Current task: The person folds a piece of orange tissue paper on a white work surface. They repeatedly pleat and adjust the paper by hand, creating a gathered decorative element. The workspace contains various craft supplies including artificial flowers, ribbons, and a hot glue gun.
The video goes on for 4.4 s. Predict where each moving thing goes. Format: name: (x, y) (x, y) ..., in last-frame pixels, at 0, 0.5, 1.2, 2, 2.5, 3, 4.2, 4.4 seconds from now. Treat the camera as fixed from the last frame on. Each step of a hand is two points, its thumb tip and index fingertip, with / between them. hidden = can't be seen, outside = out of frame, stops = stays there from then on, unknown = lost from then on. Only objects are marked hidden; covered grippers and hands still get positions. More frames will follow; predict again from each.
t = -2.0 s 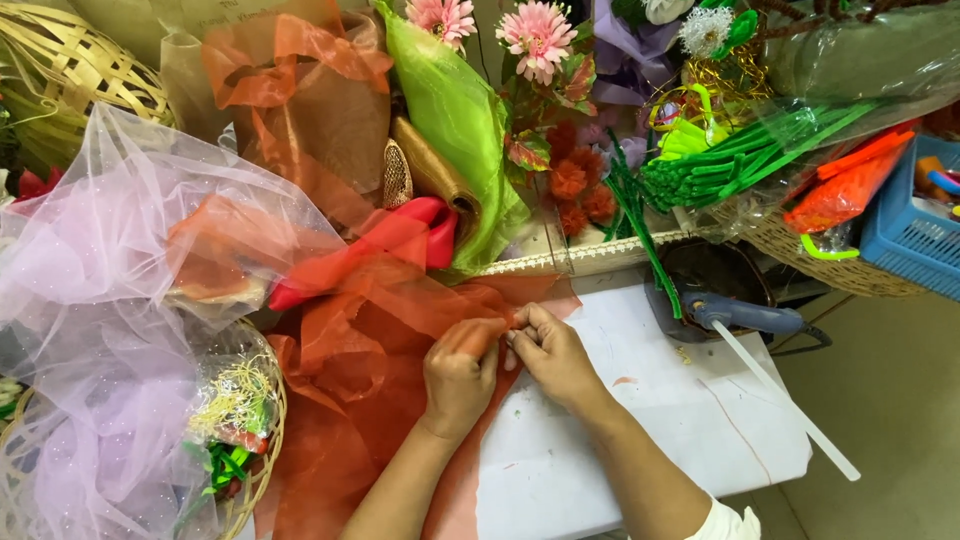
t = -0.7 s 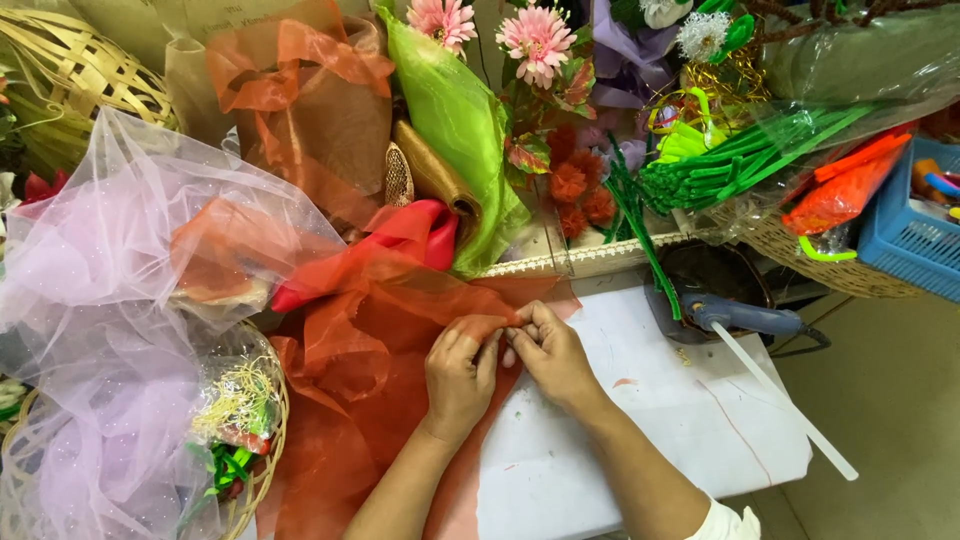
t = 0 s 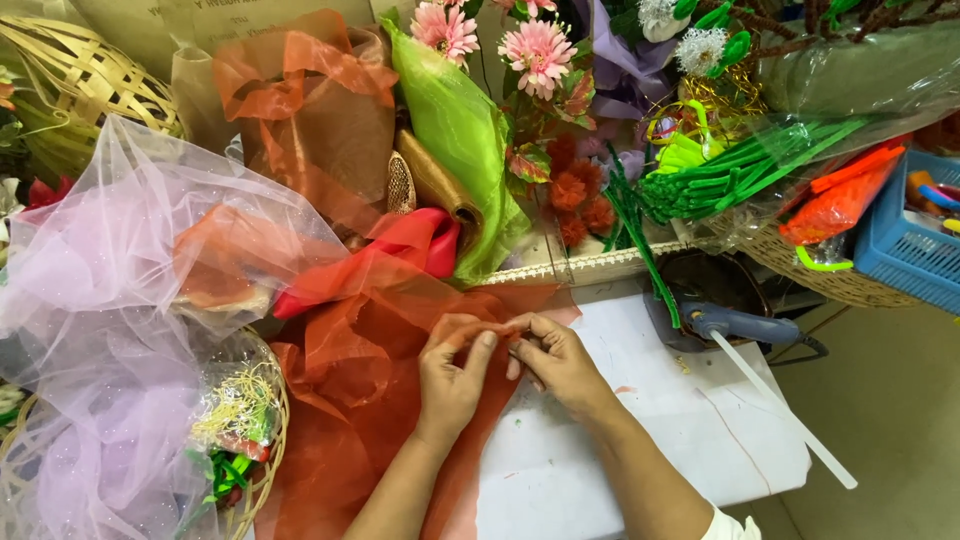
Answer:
sheer orange fabric strip: (453, 320) (448, 317) (442, 316) (437, 311) (433, 318) stops
left hand: (490, 331)/(497, 325) (492, 332)/(495, 321) (485, 331)/(492, 324) (485, 329)/(489, 322) (480, 322)/(483, 316) (467, 316)/(476, 306) (488, 331)/(487, 331) (492, 335)/(489, 333)

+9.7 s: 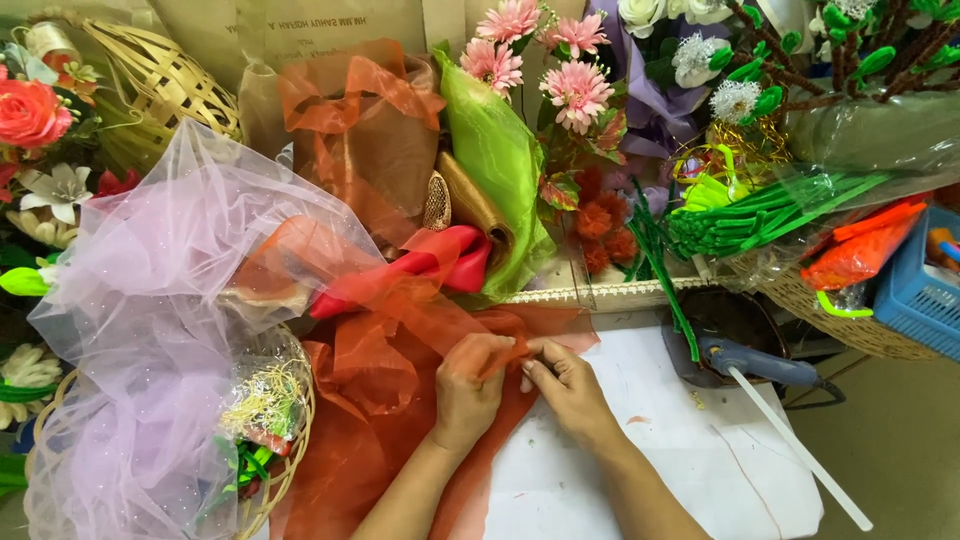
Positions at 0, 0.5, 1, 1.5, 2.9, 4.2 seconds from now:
sheer orange fabric strip: (453, 328) (456, 327) (460, 328) (449, 323) (454, 328) (474, 323)
left hand: (504, 351)/(513, 344) (512, 348)/(520, 340) (506, 343)/(513, 332) (504, 336)/(509, 341) (514, 352)/(508, 356) (487, 332)/(515, 347)
right hand: (527, 363)/(515, 355) (525, 364)/(512, 333) (523, 366)/(513, 340) (527, 369)/(514, 340) (528, 366)/(519, 359) (536, 365)/(524, 358)

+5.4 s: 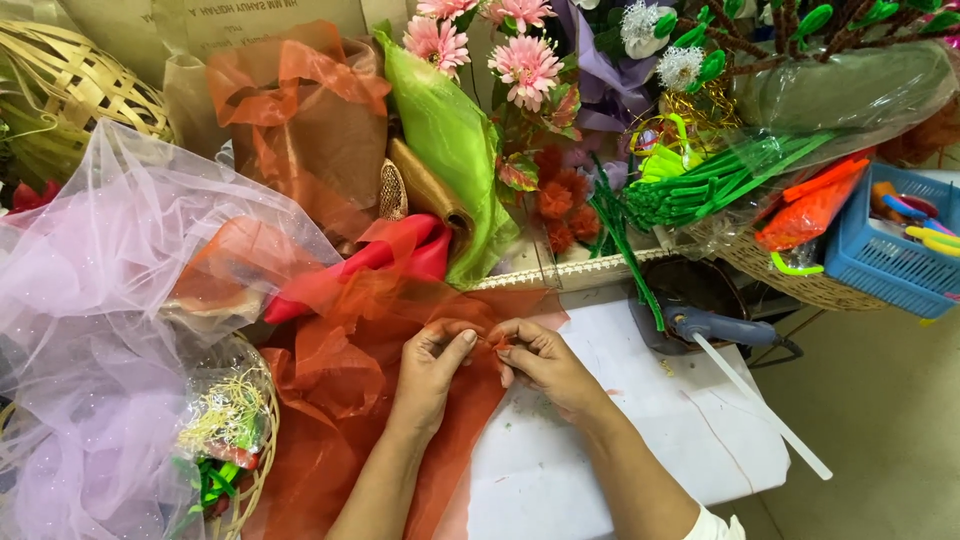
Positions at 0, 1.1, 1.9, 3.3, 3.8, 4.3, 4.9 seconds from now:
left hand: (477, 332)/(480, 324) (472, 338)/(483, 331) (490, 341)/(494, 338) (466, 329)/(470, 331) (470, 333)/(473, 327) (481, 335)/(484, 331) (472, 332)/(475, 329)

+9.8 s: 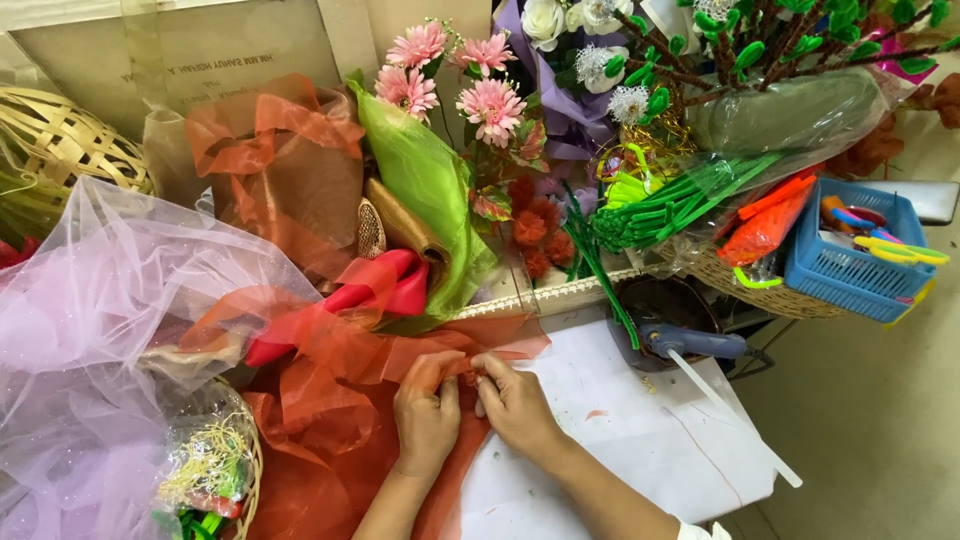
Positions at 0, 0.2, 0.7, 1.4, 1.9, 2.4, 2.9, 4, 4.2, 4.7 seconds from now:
left hand: (447, 376)/(462, 359) (451, 377)/(465, 361) (459, 372)/(469, 351) (458, 360)/(465, 354) (459, 365)/(466, 360) (464, 369)/(462, 363) (458, 364)/(461, 357) stops

